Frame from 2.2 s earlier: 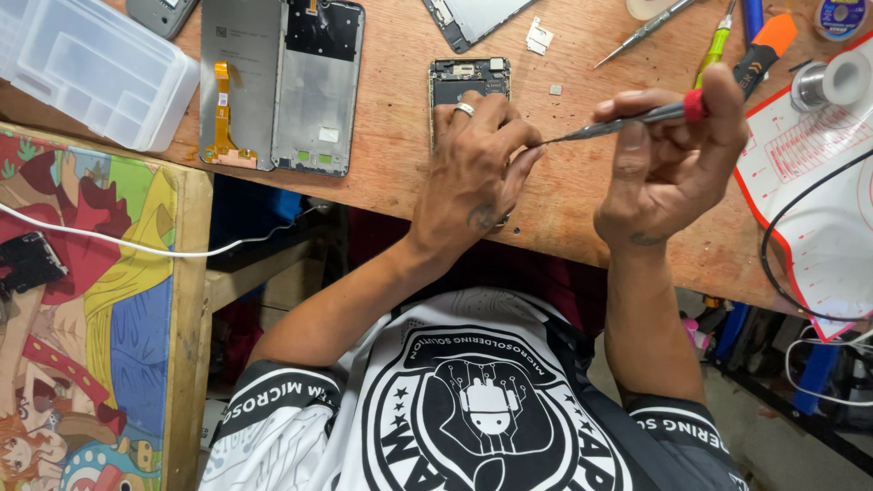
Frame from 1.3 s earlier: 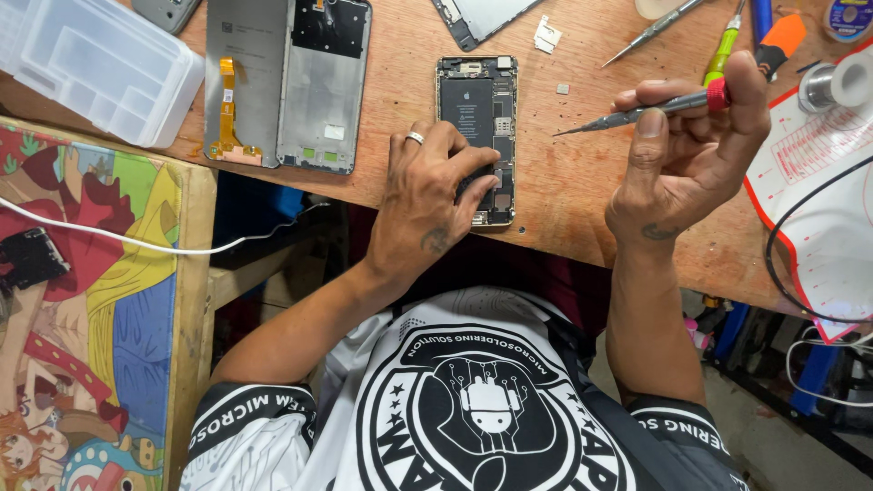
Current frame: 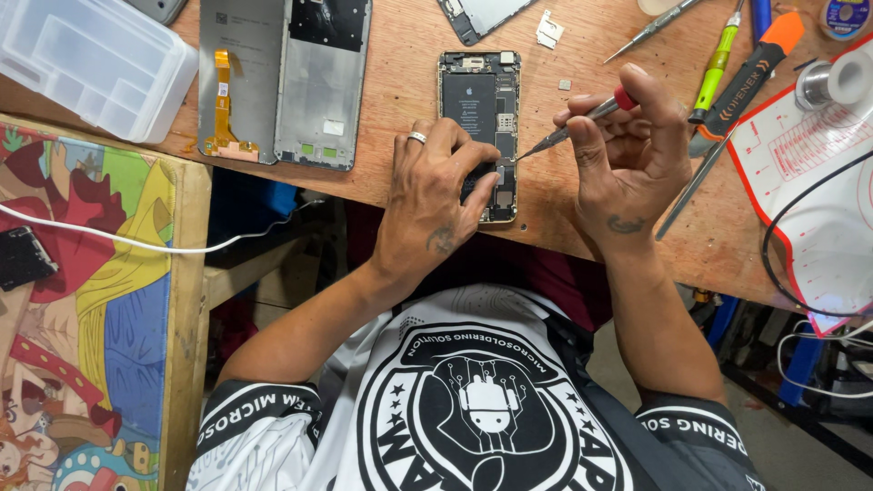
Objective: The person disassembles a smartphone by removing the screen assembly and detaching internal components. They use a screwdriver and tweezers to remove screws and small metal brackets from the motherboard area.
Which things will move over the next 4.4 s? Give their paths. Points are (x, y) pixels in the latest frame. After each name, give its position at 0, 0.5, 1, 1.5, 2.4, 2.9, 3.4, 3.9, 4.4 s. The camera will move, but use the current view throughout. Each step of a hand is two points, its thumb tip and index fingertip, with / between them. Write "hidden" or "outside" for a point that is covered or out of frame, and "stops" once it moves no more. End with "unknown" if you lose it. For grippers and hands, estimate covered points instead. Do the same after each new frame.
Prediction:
red-capped precision screwdriver: (576, 127) (584, 123) (580, 116) (593, 109) (624, 125) (542, 184) (553, 180) (533, 188) (538, 183)
small metal connector bracket: (505, 162) (505, 162) (504, 164) (533, 157) (579, 146) stops
left hand: (497, 180)/(494, 159) (498, 180)/(497, 160) (507, 175)/(498, 163) (501, 165)/(495, 168) (486, 151)/(490, 141) (501, 224)/(483, 169) stops
right hand: (574, 124)/(621, 87) (580, 114)/(631, 72) (589, 97)/(631, 62) (604, 92)/(653, 47) (625, 129)/(697, 91) (539, 190)/(576, 167) (551, 188)/(598, 162) (511, 197)/(548, 181) (529, 189)/(565, 161)

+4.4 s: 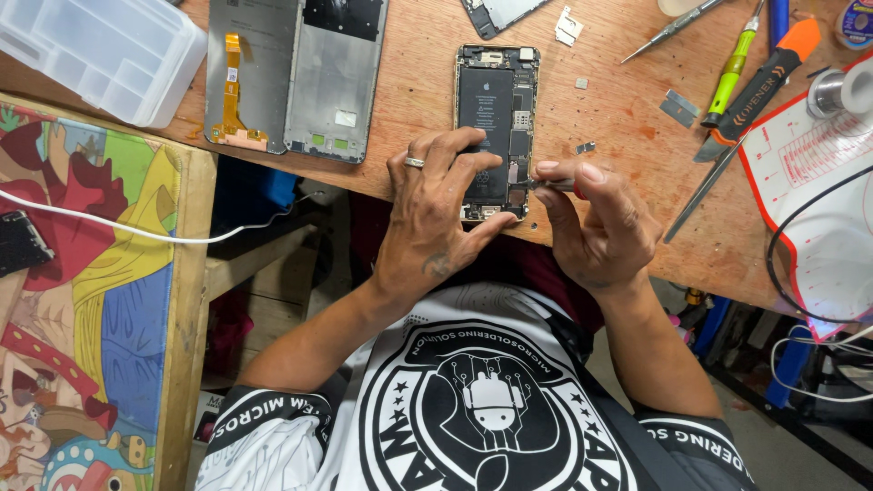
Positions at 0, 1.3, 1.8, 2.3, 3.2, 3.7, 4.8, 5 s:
red-capped precision screwdriver: (555, 184) (570, 188) (567, 185) (575, 185) (575, 179) (573, 182) (556, 188) (556, 179)
left hand: (514, 223)/(493, 163) (38, 404)/outside (281, 294)/(239, 271) (497, 190)/(538, 142) (478, 193)/(528, 135) stops
right hand: (544, 189)/(586, 162) (554, 191)/(591, 170) (549, 191)/(593, 167) (551, 195)/(618, 158) (547, 185)/(609, 151) (546, 189)/(606, 155) (537, 202)/(557, 178) (555, 195)/(562, 171)

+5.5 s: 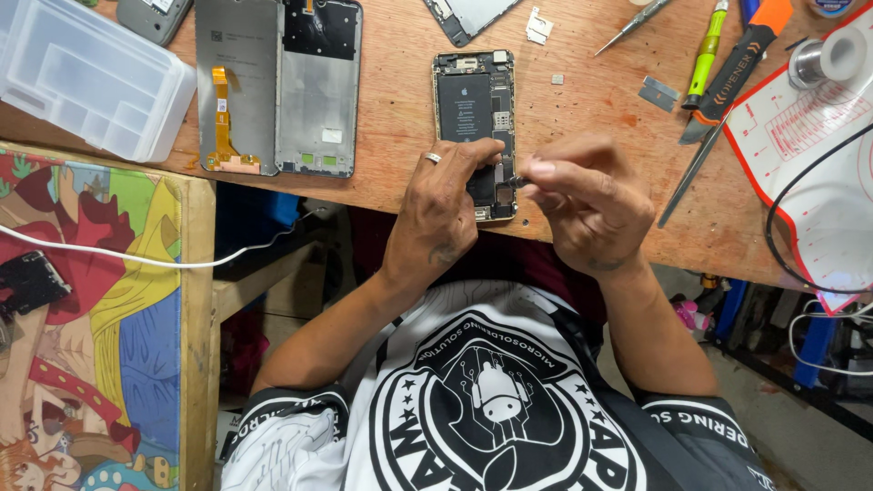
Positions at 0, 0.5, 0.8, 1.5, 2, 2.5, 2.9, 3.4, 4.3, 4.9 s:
red-capped precision screwdriver: (521, 179) (539, 172) (540, 168) (605, 155) (719, 132) (715, 139) (584, 147) (527, 126) (531, 104) (550, 97)
left hand: (455, 192)/(497, 139) (455, 191)/(498, 140) (455, 193)/(497, 141) (508, 190)/(508, 160) (562, 151)/(563, 145) (510, 169)/(502, 138) (506, 222)/(488, 157) (507, 220)/(487, 165) stops
right hand: (520, 191)/(531, 161) (526, 200)/(545, 158) (523, 201)/(550, 147) (577, 166)/(635, 130) (666, 140)/(750, 114) (641, 158)/(723, 128) (567, 167)/(625, 128) (537, 169)/(573, 148) (545, 115)/(592, 76) (538, 120)/(629, 49)

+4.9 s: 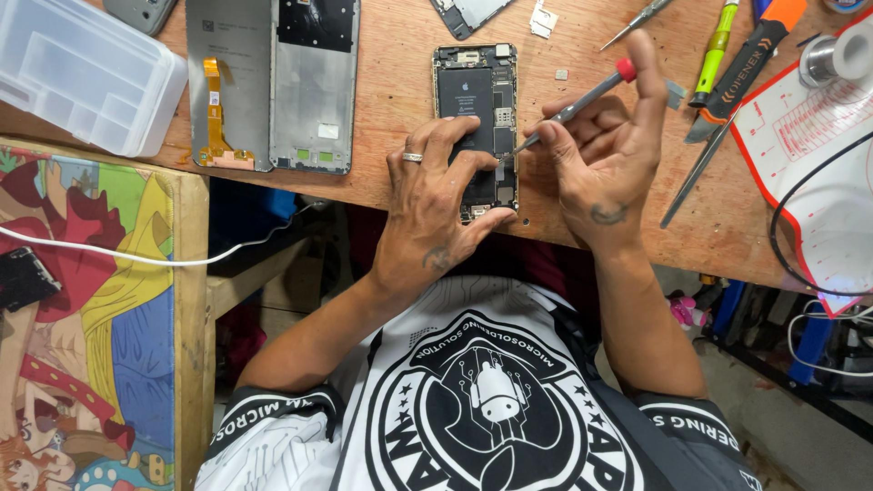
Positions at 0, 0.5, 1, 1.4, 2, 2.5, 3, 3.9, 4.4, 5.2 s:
red-capped precision screwdriver: (576, 108) (684, 99) (658, 122) (679, 99) stops
long metal tweezers: (694, 175) (694, 175) (694, 175) (696, 176) (686, 189) (554, 162) (538, 164) (549, 157) stops
right hand: (545, 119)/(641, 48) (642, 122)/(720, 61) (617, 143)/(642, 122) (683, 164)/(719, 160) (691, 184)/(692, 151) (562, 176)/(556, 159) (557, 169)/(547, 162) (560, 164)/(556, 155) (554, 171)/(552, 153) (581, 162)/(557, 155)

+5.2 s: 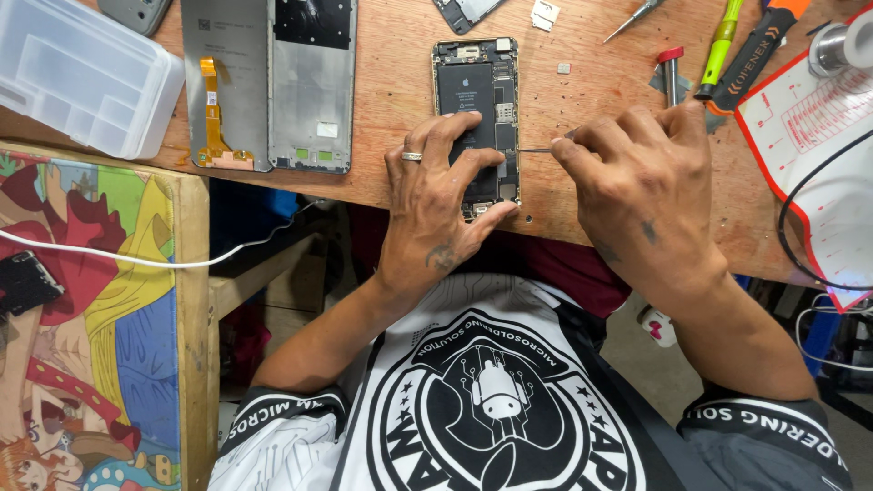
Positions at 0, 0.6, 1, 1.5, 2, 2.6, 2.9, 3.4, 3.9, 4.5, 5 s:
red-capped precision screwdriver: (672, 90) (672, 90) (672, 90) (672, 90) (672, 90) (672, 90) (672, 90) (672, 90) (672, 90) (672, 90) (666, 112)
long metal tweezers: (550, 150) (545, 153) (554, 149) (578, 148) (550, 167) (527, 158) (536, 161) (547, 202) (600, 189) (582, 185) (582, 185)
left hand: (518, 216)/(498, 163) (517, 216)/(505, 154) (519, 213)/(516, 155) (519, 205)/(512, 170) (509, 199)/(503, 158) (513, 210)/(498, 152) (514, 209)/(500, 153) (510, 193)/(502, 161) (508, 183)/(509, 160) (512, 174)/(504, 163) (495, 176)/(494, 164)
right hand: (582, 155)/(558, 148) (559, 162)/(560, 151) (577, 160)/(563, 148) (580, 160)/(569, 144) (522, 177)/(524, 158) (517, 166)/(535, 162) (533, 163)/(540, 169) (546, 204)/(516, 166) (593, 203)/(580, 171) (688, 34)/(694, 2) (674, 79)/(703, 37)

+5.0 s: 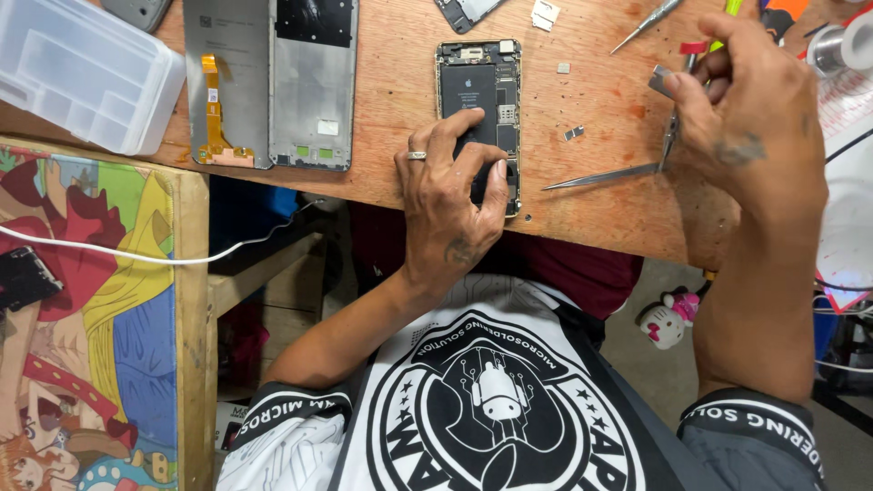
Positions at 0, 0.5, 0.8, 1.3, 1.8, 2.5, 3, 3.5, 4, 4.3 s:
red-capped precision screwdriver: (678, 106) (594, 143) (573, 157) (570, 160) (557, 155) (555, 148) (554, 157) (563, 146) (592, 142) (618, 139)
left hand: (499, 173)/(499, 160) (497, 173)/(500, 161) (497, 172)/(499, 160) (498, 173)/(501, 160) (502, 172)/(503, 157) (486, 175)/(504, 156) (484, 178)/(502, 157) (484, 177)/(502, 158) (510, 175)/(507, 153) (540, 160)/(533, 150)
right hand: (678, 77)/(707, 35) (608, 147)/(632, 125) (585, 154)/(608, 134) (578, 155)/(601, 138) (534, 147)/(573, 140) (547, 163)/(572, 126) (552, 168)/(560, 120) (546, 158)/(579, 89) (571, 149)/(622, 90) (596, 146)/(661, 83)

